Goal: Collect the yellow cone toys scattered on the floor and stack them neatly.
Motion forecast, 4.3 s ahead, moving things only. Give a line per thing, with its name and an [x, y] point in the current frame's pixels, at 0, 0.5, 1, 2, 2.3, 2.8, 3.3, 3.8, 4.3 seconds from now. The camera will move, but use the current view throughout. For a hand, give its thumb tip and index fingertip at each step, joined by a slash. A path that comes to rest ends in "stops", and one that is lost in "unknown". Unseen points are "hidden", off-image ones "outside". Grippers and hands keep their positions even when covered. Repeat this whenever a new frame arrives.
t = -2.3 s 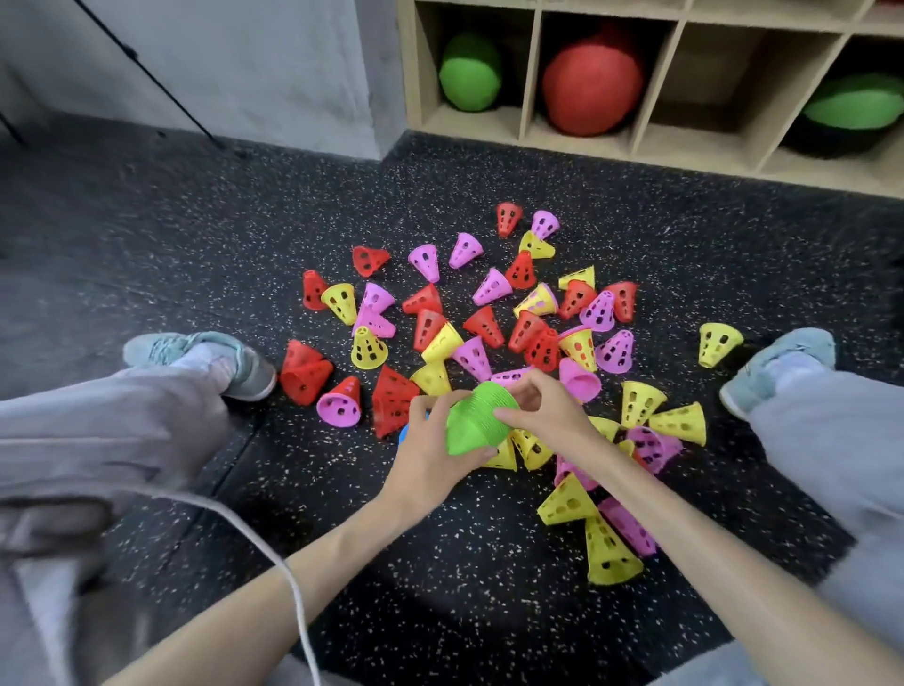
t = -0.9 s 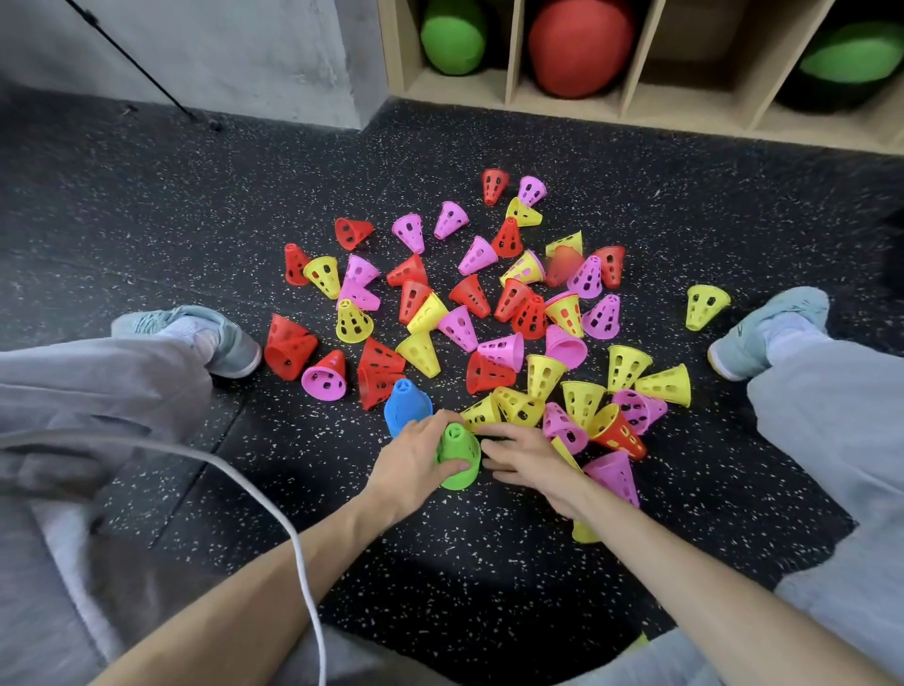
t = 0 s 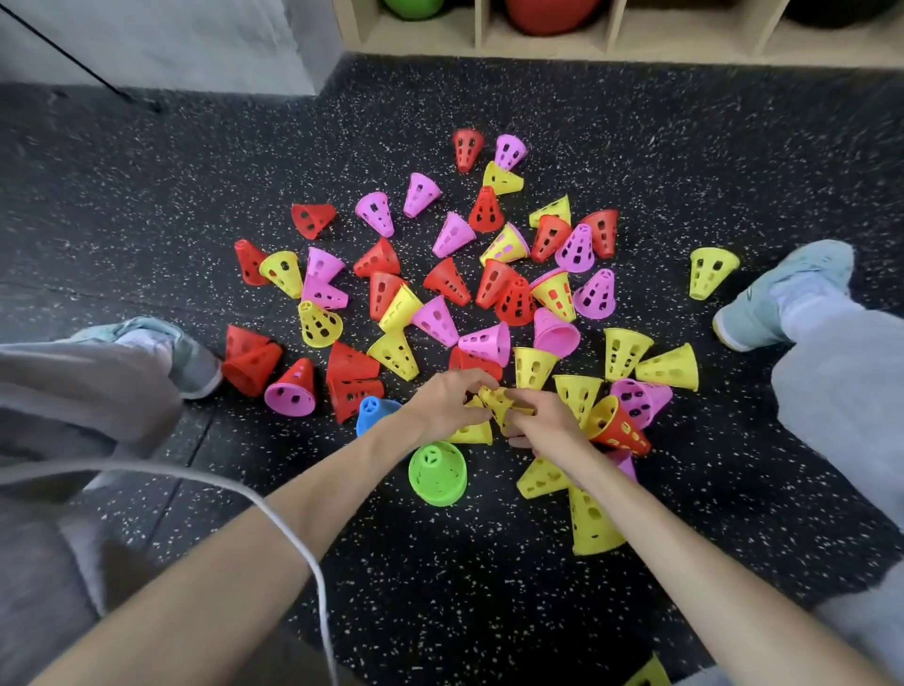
yellow cone stack: [473, 431] [474, 418] [496, 382] [501, 370] [503, 370] [513, 367] [519, 363] [575, 378] [599, 384]
yellow cone: [500, 405] [502, 396] [517, 369] hidden hidden hidden hidden hidden hidden
yellow cone: [533, 368] [533, 368] [532, 369] [530, 372] [529, 374] [543, 341] hidden hidden hidden
yellow cone: [542, 478] [542, 478] [542, 478] [542, 478] [542, 478] [542, 478] [542, 478] [542, 478] [557, 467]
left hand: [490, 415]/[497, 386] [484, 441]/[480, 376] [515, 406]/[498, 350] [520, 382]/[500, 347] [521, 381]/[499, 347] [533, 378]/[502, 340] [541, 376]/[508, 326] [581, 444]/[552, 367] [551, 484]/[558, 442]
right hand: [512, 409]/[504, 390] [525, 388]/[518, 380] [528, 375]/[521, 362] [544, 362]/[536, 334] [550, 368]/[535, 357] [571, 340]/[561, 321] [540, 364]/[529, 347] [587, 374]/[578, 350] [614, 375]/[603, 354]

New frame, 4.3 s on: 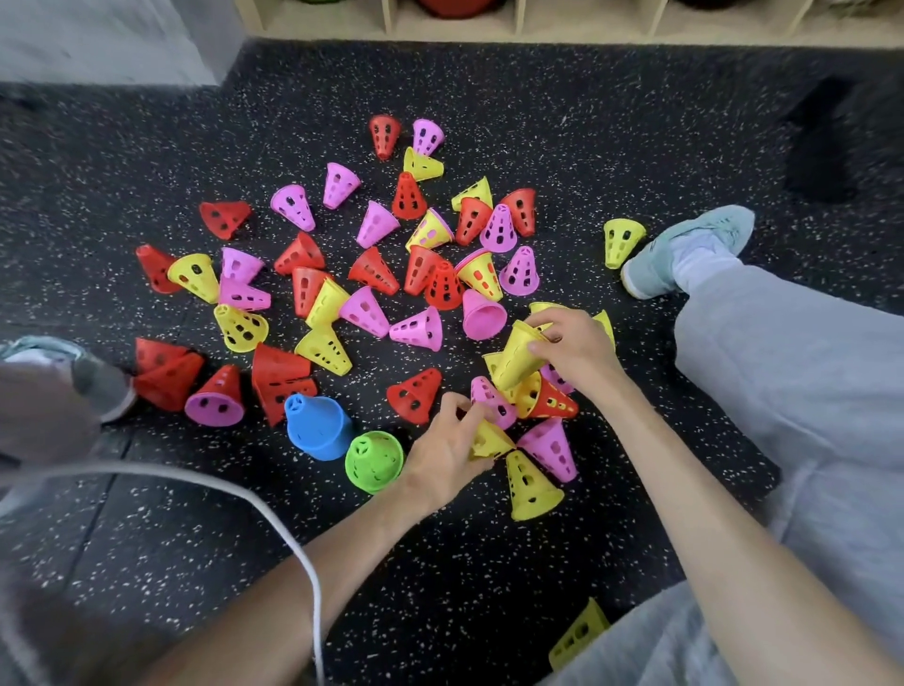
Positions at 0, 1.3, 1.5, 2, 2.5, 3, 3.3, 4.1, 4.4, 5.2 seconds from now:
yellow cone stack: [517, 355] [476, 354] [492, 331] [546, 318] [543, 303] [532, 317] [530, 325] [541, 360] [538, 363] [549, 312]
yellow cone: [510, 373] [510, 373] [510, 373] [510, 373] [509, 377] [518, 362] [527, 361] hidden hidden hidden
yellow cone: [531, 488] [531, 488] [531, 488] [531, 488] [531, 488] [531, 488] [531, 488] [531, 488] [525, 487] [497, 364]
left hand: [487, 457]/[490, 417] [494, 371]/[462, 325] [510, 347]/[475, 302] [512, 377]/[501, 339] [512, 359]/[517, 353] [507, 341]/[514, 335] [516, 331]/[510, 319] [537, 456]/[512, 394] [541, 501]/[516, 430] [493, 344]/[458, 354]
right hand: [533, 345]/[522, 326] [484, 342]/[477, 327] [503, 327]/[493, 308] [558, 307]/[549, 293] [557, 291]/[547, 278] [542, 309]/[527, 295] [537, 316]/[517, 308] [548, 343]/[534, 327] [547, 344]/[532, 330] [561, 303]/[547, 286]

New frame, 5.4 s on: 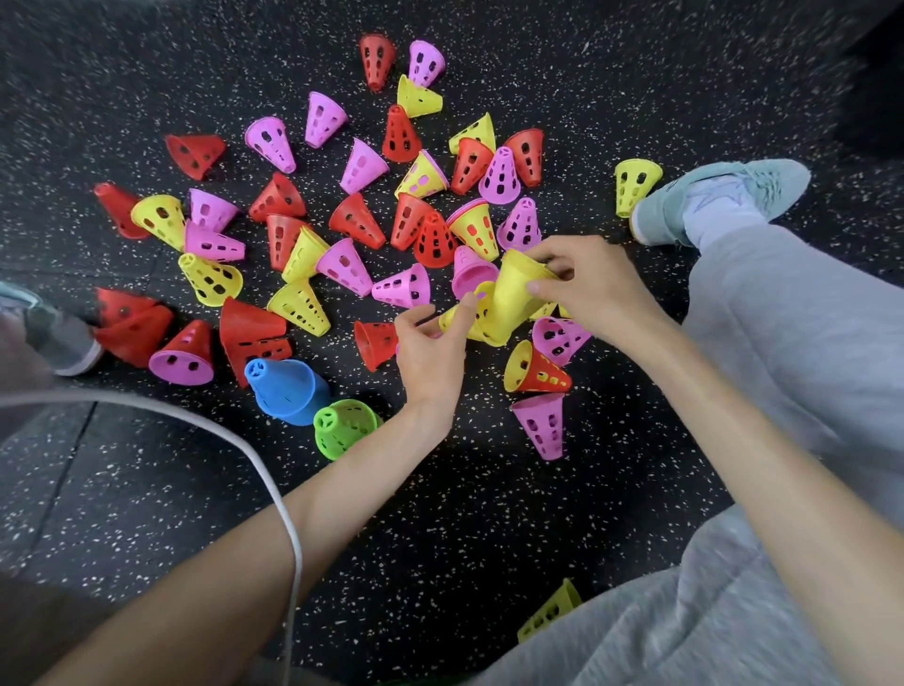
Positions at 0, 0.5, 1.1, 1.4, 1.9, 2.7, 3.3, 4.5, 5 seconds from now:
yellow cone stack: [516, 294] [503, 285] [532, 301] [527, 308] [530, 301] [522, 288] [508, 305] [518, 321] [519, 335]
yellow cone: [518, 366] [518, 366] [519, 369] [518, 364] [508, 358] [505, 343] hidden hidden hidden
red cone: [544, 372] [544, 372] [544, 372] [538, 381] [524, 384] stops
left hand: [475, 294]/[438, 307] [483, 312]/[467, 296] [532, 399]/[523, 366] [514, 379]/[525, 361] [511, 358]/[517, 345] [502, 321]/[513, 311] [497, 292]/[506, 270] [544, 339]/[517, 283] [544, 354]/[513, 299]
right hand: [532, 285]/[518, 262] [523, 267]/[521, 255] [542, 291]/[543, 267] [536, 298]/[536, 272] [541, 295]/[541, 267] [530, 288]/[528, 261] [519, 288]/[503, 272] [543, 304]/[519, 286] [626, 306]/[597, 288]

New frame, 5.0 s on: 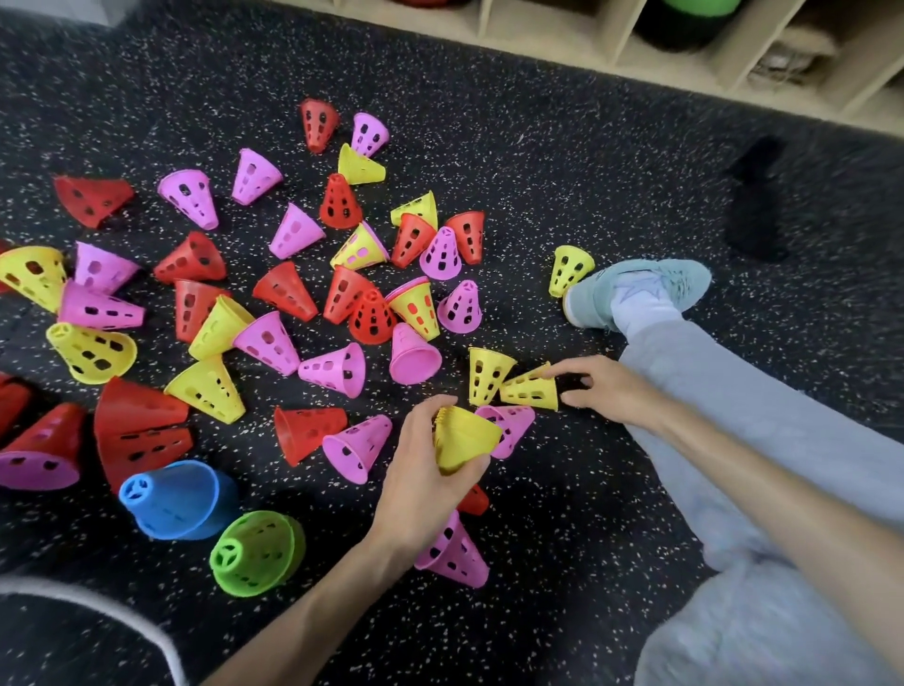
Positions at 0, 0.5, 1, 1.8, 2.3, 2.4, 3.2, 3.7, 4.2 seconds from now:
yellow cone stack: [462, 437] [473, 433] [474, 417] [495, 378] [576, 361] [579, 364] [542, 323] [477, 372] [488, 405]
yellow cone: [531, 388] [537, 358] [516, 369] hidden hidden hidden hidden hidden hidden
yellow cone: [487, 373] [487, 373] [487, 373] [487, 373] [529, 401] [523, 395] [501, 383] hidden hidden
left hand: [488, 457]/[456, 398] [493, 454]/[467, 392] [497, 438]/[460, 371] [521, 398]/[479, 329] [530, 417]/[510, 359] [526, 420]/[513, 363] [499, 415]/[483, 350] [476, 417]/[444, 337] [512, 444]/[483, 343]
right hand: [566, 397]/[537, 377] [563, 351]/[542, 343] [543, 361]/[527, 342] [512, 389]/[506, 354] [590, 350]/[584, 323] [592, 350]/[587, 325] [556, 320]/[557, 291] [502, 346]/[488, 328] [499, 365]/[488, 349]

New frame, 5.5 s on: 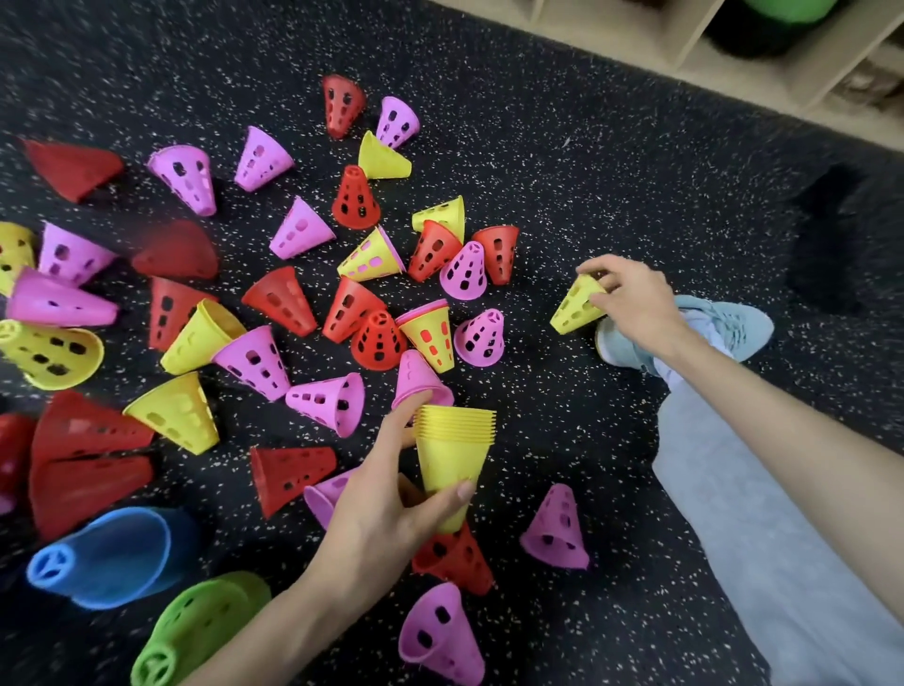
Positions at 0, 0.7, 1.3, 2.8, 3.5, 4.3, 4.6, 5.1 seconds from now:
yellow cone stack: [452, 460] [485, 541] [482, 526] [453, 533] [507, 457] [464, 482] [453, 502] [431, 500]
yellow cone: [579, 304] [514, 467] hidden hidden hidden hidden hidden hidden
yellow cone: [175, 412] [175, 412] [175, 412] [252, 410] [402, 504] [406, 520] hidden hidden
left hand: [473, 488]/[437, 395] [503, 587]/[464, 443] [492, 558]/[443, 422] [237, 385]/[249, 375] [402, 515]/[404, 498] [414, 491]/[427, 487] [429, 495]/[439, 459] [416, 486]/[426, 426]
right hand: [597, 295]/[576, 271] [538, 456]/[516, 428] [489, 523]/[469, 467] [462, 528]/[450, 471] [517, 455]/[526, 399] [473, 490]/[482, 422] [464, 492]/[474, 420] [442, 528]/[445, 433]

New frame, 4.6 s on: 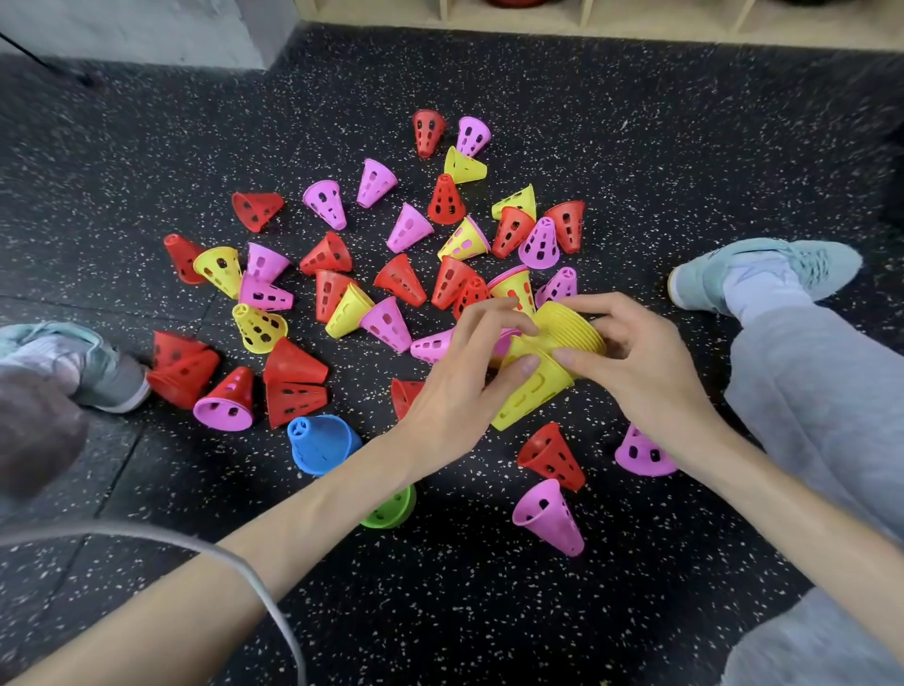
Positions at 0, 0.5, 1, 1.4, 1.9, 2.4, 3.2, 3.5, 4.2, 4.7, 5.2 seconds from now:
yellow cone stack: [547, 361] [531, 363] [523, 378] [523, 376] [520, 373] [512, 370] [578, 312] [550, 343] [480, 301] [295, 278] [321, 312]
yellow cone: [349, 310] [349, 310] [359, 308] [355, 303] [358, 308] [359, 303] [527, 363] [528, 362] hidden hidden hidden
left hand: [530, 355]/[535, 335] [521, 354]/[524, 318] [372, 325]/[362, 292] [353, 326]/[353, 282] [361, 327]/[358, 300] [358, 319]/[350, 294] [506, 368]/[521, 319] [519, 344]/[525, 309] [449, 298]/[460, 277] [250, 286]/[261, 277] [251, 326]/[249, 303]
right hand: [554, 354]/[556, 305] [540, 380]/[537, 314] [533, 391]/[525, 331] [531, 390]/[525, 330] [526, 385]/[521, 330] [518, 384]/[514, 323] [584, 330]/[597, 264] [564, 343]/[575, 283] [484, 319]/[481, 243] [302, 293]/[288, 229] [328, 321]/[314, 271]

